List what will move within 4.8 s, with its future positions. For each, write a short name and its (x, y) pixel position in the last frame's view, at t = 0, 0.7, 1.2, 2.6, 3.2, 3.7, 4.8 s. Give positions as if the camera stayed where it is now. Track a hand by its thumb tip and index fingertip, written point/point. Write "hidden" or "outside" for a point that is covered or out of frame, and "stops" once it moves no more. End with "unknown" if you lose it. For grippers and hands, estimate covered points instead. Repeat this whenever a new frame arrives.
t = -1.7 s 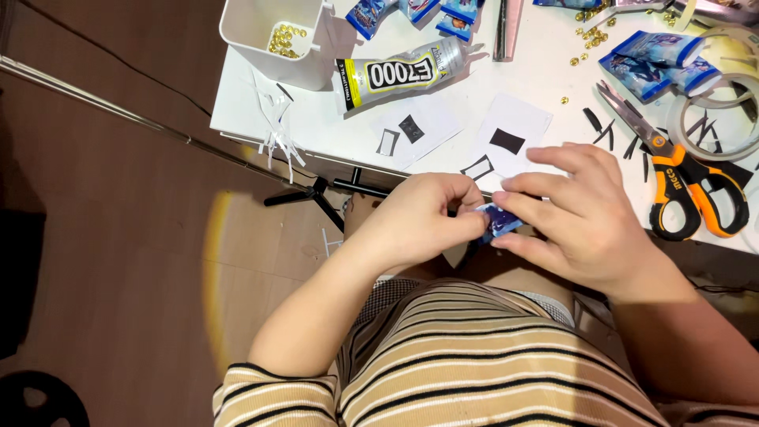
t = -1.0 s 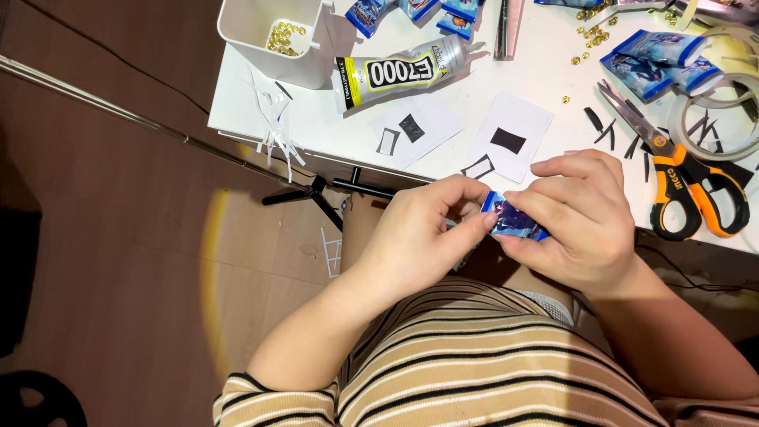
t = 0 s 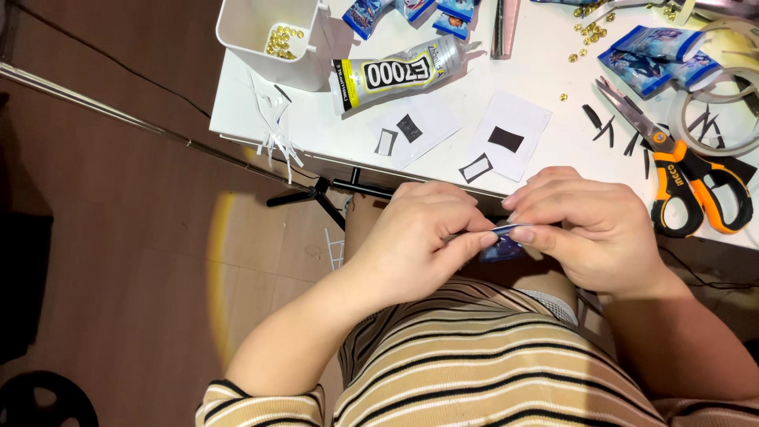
small blue printed packet: (504, 241) (504, 247) (521, 217) (515, 223) (524, 212) (530, 212) outside
left hand: (492, 236)/(487, 238) (496, 232)/(492, 237) (494, 206)/(490, 193) (485, 226)/(489, 216) (488, 227)/(486, 234) (491, 222)/(487, 207) outside
right hand: (512, 233)/(518, 230) (513, 237)/(511, 215) (502, 222)/(520, 194) (511, 249)/(519, 211) (503, 230)/(519, 197) (516, 231)/(528, 202) (572, 18)/outside

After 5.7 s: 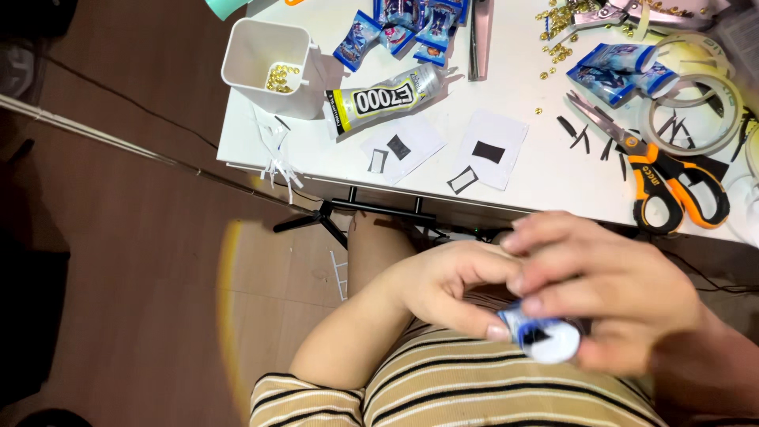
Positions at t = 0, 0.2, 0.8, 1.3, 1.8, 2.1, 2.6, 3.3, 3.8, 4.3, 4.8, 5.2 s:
small blue printed packet: (537, 332) (520, 399) (511, 338) (488, 285) (501, 283) (492, 233) (496, 227) (496, 223) (504, 207) (504, 225) (485, 215) (504, 227)
left hand: (501, 335)/(539, 302) (498, 382)/(536, 350) (495, 345)/(531, 317) (486, 296)/(485, 271) (493, 287)/(486, 287) (465, 230)/(463, 224) (476, 233)/(469, 229) (469, 212)/(469, 216) (485, 227)/(481, 222) (491, 240)/(477, 251) (467, 231)/(457, 237) (487, 235)/(468, 245)
right hand: (564, 355)/(527, 313) outside/(530, 387) (534, 350)/(514, 316) (504, 292)/(503, 270) (511, 285)/(509, 277) (492, 279)/(518, 186) (491, 243)/(508, 207) (489, 243)/(511, 194) (495, 232)/(496, 215) (498, 244)/(500, 239) (497, 255)/(520, 183) (489, 237)/(500, 215)

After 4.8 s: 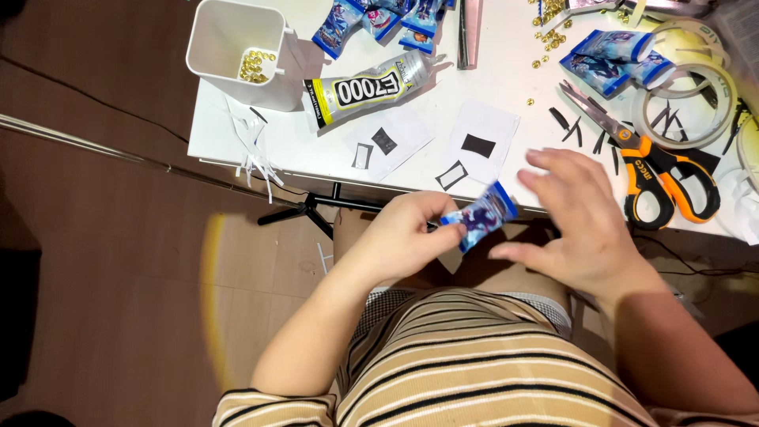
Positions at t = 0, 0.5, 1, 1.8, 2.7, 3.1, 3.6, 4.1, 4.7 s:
small blue printed packet: (480, 216) (501, 230) (504, 227) (506, 222) (517, 225) (536, 233) (562, 235) (581, 203) (610, 218)
left hand: (460, 229)/(450, 235) (481, 234)/(461, 245) (481, 240)/(466, 246) (483, 222)/(475, 225) (497, 226)/(489, 226) (521, 216)/(517, 211) (537, 214)/(534, 208) (559, 227)/(549, 210) (590, 231)/(588, 233)
right hand: (491, 254)/(516, 179) (483, 236)/(495, 213) (483, 243)/(499, 206) (484, 227)/(505, 201) (496, 226)/(516, 205) (515, 243)/(527, 217) (556, 234)/(565, 209) (571, 224)/(578, 220) (599, 231)/(608, 234)

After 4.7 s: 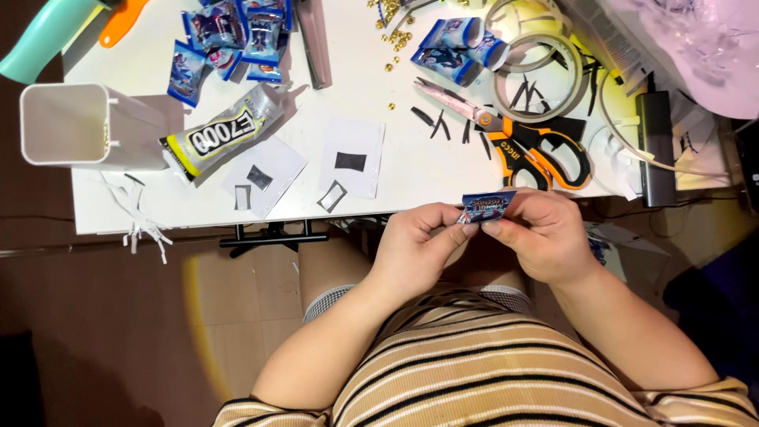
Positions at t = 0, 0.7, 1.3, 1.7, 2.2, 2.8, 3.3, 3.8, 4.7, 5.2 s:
small blue printed packet: (486, 208) (496, 208) (491, 204) (473, 187) (474, 188) (451, 189) (380, 172) (235, 25) (228, 29) (228, 29)
small blue printed packet: (452, 33) (452, 33) (452, 33) (452, 33) (452, 33) (452, 33) (452, 33) (452, 33) (423, 70) (358, 165)
small blue printed packet: (486, 50) (486, 50) (486, 50) (486, 50) (486, 50) (486, 50) (486, 50) (486, 50) (486, 50) (425, 142)
left hand: (469, 225)/(470, 227) (486, 209)/(482, 203) (475, 183)/(483, 179) (469, 199)/(459, 143) (450, 193)/(446, 186) (432, 189)/(427, 186) (355, 177)/(353, 182) (221, 47)/(218, 64) (392, 95)/(392, 43) (348, 185)/(343, 144)
right hand: (479, 223)/(489, 223) (499, 208)/(509, 205) (542, 205)/(513, 177) (481, 198)/(488, 163) (449, 207)/(479, 151) (428, 197)/(444, 166) (366, 179)/(384, 151) (463, 65)/(496, 8) (413, 123)/(432, 34) (424, 155)/(418, 127)

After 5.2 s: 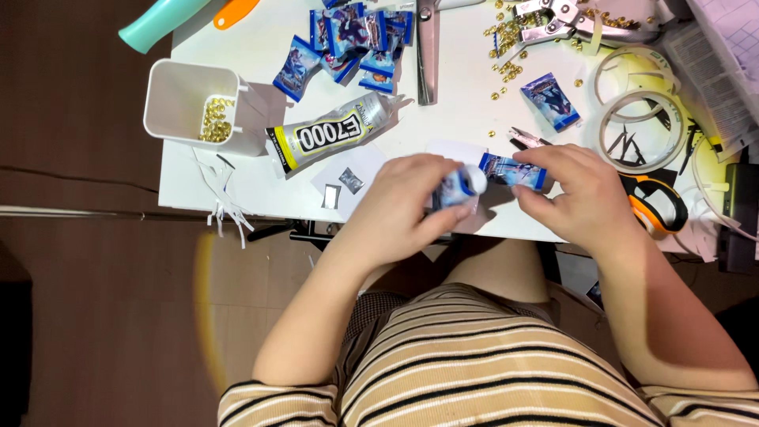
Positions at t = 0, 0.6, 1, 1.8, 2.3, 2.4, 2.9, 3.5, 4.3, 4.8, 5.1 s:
small blue printed packet: (457, 186) (463, 200) (467, 201) (525, 281) (555, 385) (560, 388) (571, 284) (567, 283) (556, 242) (550, 242) (561, 197)
small blue printed packet: (514, 172) (527, 163) (575, 139) (598, 87) stops
left hand: (461, 208)/(455, 166) (460, 219)/(456, 183) (462, 216)/(470, 180) (506, 299)/(531, 262) (527, 384)/(566, 361) (529, 387)/(569, 364) (554, 298)/(554, 244) (563, 275)/(556, 273) (545, 243)/(544, 236) (540, 240)/(532, 229) (533, 210)/(526, 203)
right hand: (518, 185)/(519, 159) (552, 158)/(544, 148) (608, 130)/(593, 124) (526, 314)/(530, 266) outside/(563, 382) outside/(569, 386) (571, 296)/(571, 267) (562, 287)/(569, 275) (547, 242)/(569, 216) (552, 239)/(565, 221) (565, 224)/(596, 172)

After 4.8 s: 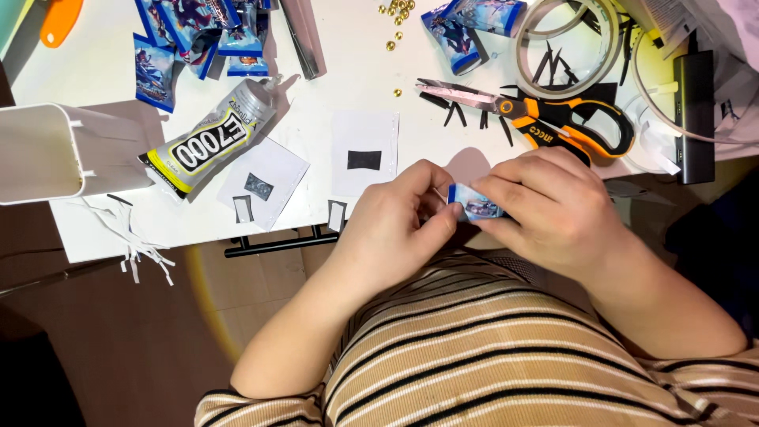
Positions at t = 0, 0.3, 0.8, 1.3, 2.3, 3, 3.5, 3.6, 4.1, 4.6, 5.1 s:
small blue printed packet: (478, 203) (481, 148) (436, 186) (312, 162) (168, 144) (171, 158) (146, 199) (139, 216) (113, 223) (174, 207) (191, 178)
left hand: (458, 210)/(448, 199) (444, 177)/(437, 170) (413, 205)/(407, 204) (300, 201)/(291, 209) (142, 186)/(145, 188) (164, 188)/(181, 202) (125, 241)/(144, 242) (104, 253)/(136, 258) (76, 250)/(112, 255) (95, 238)/(143, 261) (160, 234)/(169, 218)
right hand: (471, 205)/(480, 182) (481, 185)/(501, 117) (420, 202)/(428, 201) (323, 196)/(331, 199) (185, 187)/(202, 197) (178, 208)/(105, 91) (133, 247)/(116, 166) (126, 264)/(102, 178) (92, 269)/(85, 191) (225, 266)/(164, 149) (223, 188)/(133, 99)

